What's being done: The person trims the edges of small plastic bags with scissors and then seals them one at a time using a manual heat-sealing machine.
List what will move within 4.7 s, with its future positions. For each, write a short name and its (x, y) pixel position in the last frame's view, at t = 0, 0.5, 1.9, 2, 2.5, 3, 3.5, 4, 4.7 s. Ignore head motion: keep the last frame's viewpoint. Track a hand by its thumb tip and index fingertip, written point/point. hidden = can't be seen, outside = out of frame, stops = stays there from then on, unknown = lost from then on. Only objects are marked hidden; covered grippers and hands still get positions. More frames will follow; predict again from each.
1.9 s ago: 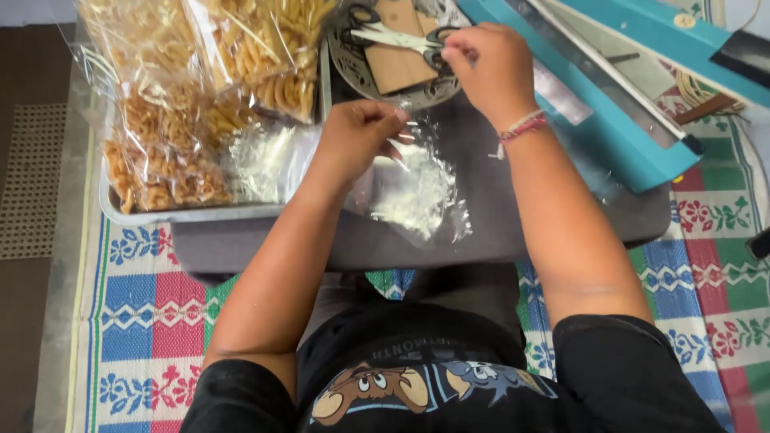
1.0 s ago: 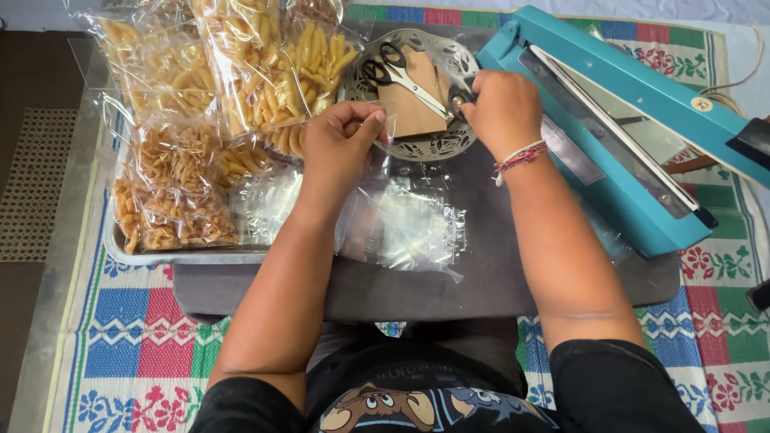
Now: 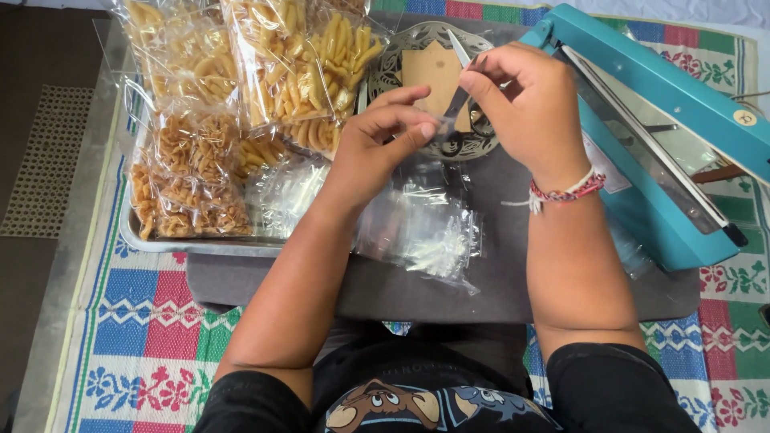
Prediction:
black-handled scissors: (457, 106) (382, 84) (495, 135) (492, 135) (490, 143) (489, 142) (484, 148) (485, 150) (493, 151)
small clear plastic bag: (436, 132) (400, 105) (413, 120) (418, 123) (427, 137) (425, 140) stops
left hand: (432, 130)/(435, 124) (398, 100)/(401, 92) (405, 123)/(412, 87) (413, 130)/(420, 94) (423, 142)/(433, 107) (425, 130)/(412, 76) (425, 137)/(428, 121) (426, 137)/(427, 120) (427, 141)/(422, 105)
right hand: (464, 72)/(469, 81) (411, 127)/(406, 124) (517, 160)/(502, 156) (508, 172)/(499, 157) (505, 178)/(501, 156) (504, 178)/(504, 155) (501, 183)/(495, 162) (506, 188)/(500, 162) (517, 188)/(508, 166)

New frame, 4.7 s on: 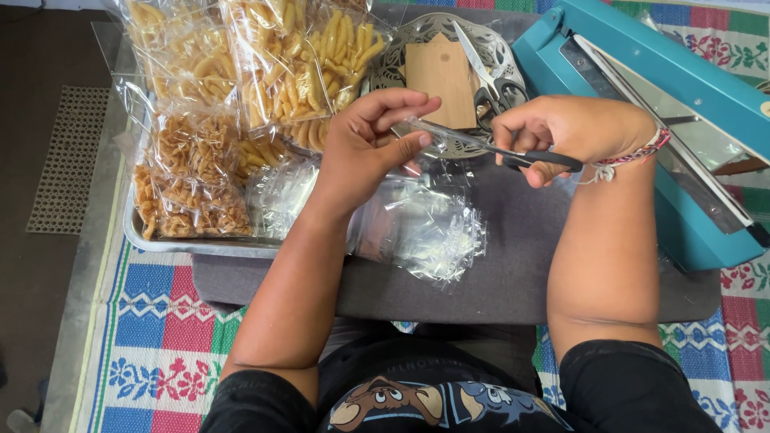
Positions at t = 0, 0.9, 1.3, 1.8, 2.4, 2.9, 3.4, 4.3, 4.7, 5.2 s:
black-handled scissors: (499, 149) (500, 137) (511, 129) (506, 140) (500, 150) (499, 150) (499, 152) (501, 153) (495, 155) (491, 156)
small clear plastic bag: (423, 144) (424, 138) (422, 114) (416, 119) (430, 148) (432, 148) (435, 151) (434, 152) (438, 156) (443, 161)
left hand: (428, 140)/(423, 104) (426, 132)/(418, 129) (411, 112)/(415, 101) (400, 111)/(413, 101) (436, 150)/(439, 110) (437, 153)/(441, 111) (440, 159)/(446, 113) (440, 152)/(442, 104) (448, 163)/(451, 112) (450, 169)/(455, 123)
right hand: (524, 187)/(516, 164) (516, 174)/(504, 157) (519, 164)/(519, 149) (523, 178)/(514, 154) (517, 186)/(510, 161) (515, 188)/(515, 160) (516, 189)/(514, 160) (514, 190)/(514, 162) (512, 194)/(511, 164) (509, 197)/(500, 165)

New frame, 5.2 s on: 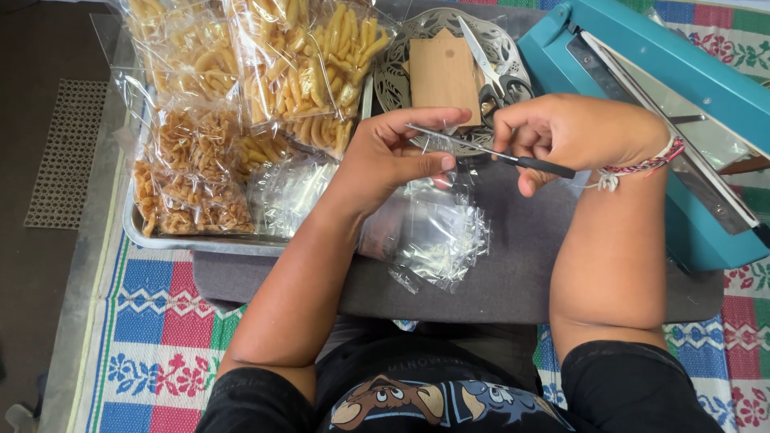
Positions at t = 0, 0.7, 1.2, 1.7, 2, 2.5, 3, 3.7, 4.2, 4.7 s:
black-handled scissors: (496, 154) (481, 156) (505, 108) (563, 207) (539, 211) stops
small clear plastic bag: (448, 159) (452, 160) (449, 159) (454, 168) (454, 162) (470, 181) (396, 179) (317, 197) (313, 195) (309, 202)
clear plastic offcut: (403, 280) (403, 280) (403, 280) (403, 280) (403, 280) (403, 280) (475, 306) (488, 235) stops
left hand: (454, 167)/(459, 120) (456, 170)/(463, 128) (456, 161)/(456, 108) (454, 164)/(419, 67) (454, 152)/(424, 70) (494, 178)/(502, 141) (418, 168)/(413, 141) (305, 172)/(297, 176) (287, 169)/(284, 174) (278, 199)/(279, 172)
right hand: (513, 195)/(503, 163) (496, 197)/(483, 163) (505, 125)/(491, 100) (538, 209)/(576, 205) (518, 235)/(551, 232) (501, 235)/(519, 200) (470, 272)/(474, 266) (484, 244)/(496, 218) (485, 236)/(488, 225) (485, 237)/(494, 223)

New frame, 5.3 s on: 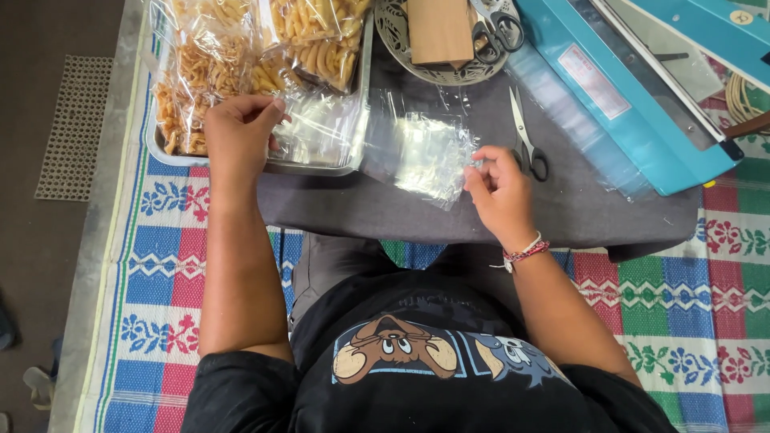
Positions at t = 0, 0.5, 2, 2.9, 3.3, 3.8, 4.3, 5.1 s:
teal heat sealer: (640, 64) (640, 64) (640, 64) (636, 74) (625, 75) (617, 67) (617, 66) (641, 64)
small clear plastic bag: hidden hidden (590, 134) (588, 127) (586, 127) (591, 112) (552, 147) (547, 148)
left hand: (281, 107)/(280, 104) (275, 111)/(267, 112) (632, 85)/(625, 112) (628, 71)/(622, 98) (629, 72)/(618, 99) (617, 104)/(605, 114) (588, 125)/(578, 134) (570, 122)/(570, 133)
right hand: (469, 170)/(475, 160) (464, 165)/(464, 157) (701, 118)/(698, 109) (753, 82)/(759, 80) (729, 98)/(737, 99) (722, 106)/(710, 91) (721, 102)/(711, 87) outside

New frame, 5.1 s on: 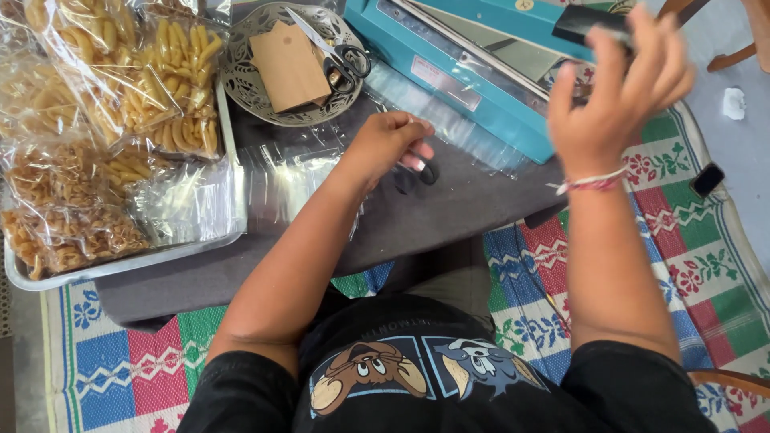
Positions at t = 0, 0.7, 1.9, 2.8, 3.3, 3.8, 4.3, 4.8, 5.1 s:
small clear plastic bag: (416, 156) (408, 172) (456, 118) (441, 119) (442, 118) (447, 113) (436, 134) (422, 149) (419, 154)
left hand: (425, 128)/(431, 137) (417, 144)/(415, 156) (457, 96)/(474, 83) (453, 96)/(468, 78) (453, 97)/(469, 77) (445, 99)/(438, 78) (440, 127)/(438, 118) (413, 162)/(423, 158) (415, 159)/(423, 158)
right hand: (580, 59)/(589, 41) (443, 70)/(456, 33) (484, 171)/(465, 149) (562, 24)/(574, 17) (551, 60)/(551, 66) (547, 69)/(553, 79) (546, 69)/(555, 79) (549, 66)/(555, 78) (554, 46)/(557, 48)

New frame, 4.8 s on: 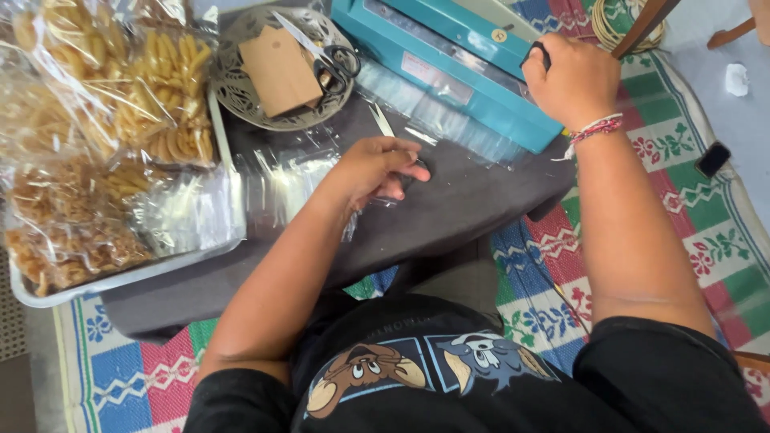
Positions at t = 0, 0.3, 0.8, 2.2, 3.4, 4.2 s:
small clear plastic bag: (416, 144) (413, 149) (406, 147) (207, 211) (202, 205) hidden
left hand: (409, 158)/(419, 153) (410, 155)/(419, 154) (410, 149)/(422, 143) (193, 210)/(192, 206) (329, 125)/(322, 111) (452, 111)/(455, 97)
right hand: (542, 53)/(548, 64) (544, 32)/(548, 34) (462, 129)/(469, 97) (387, 183)/(382, 150) (438, 157)/(470, 132) (462, 143)/(468, 106)

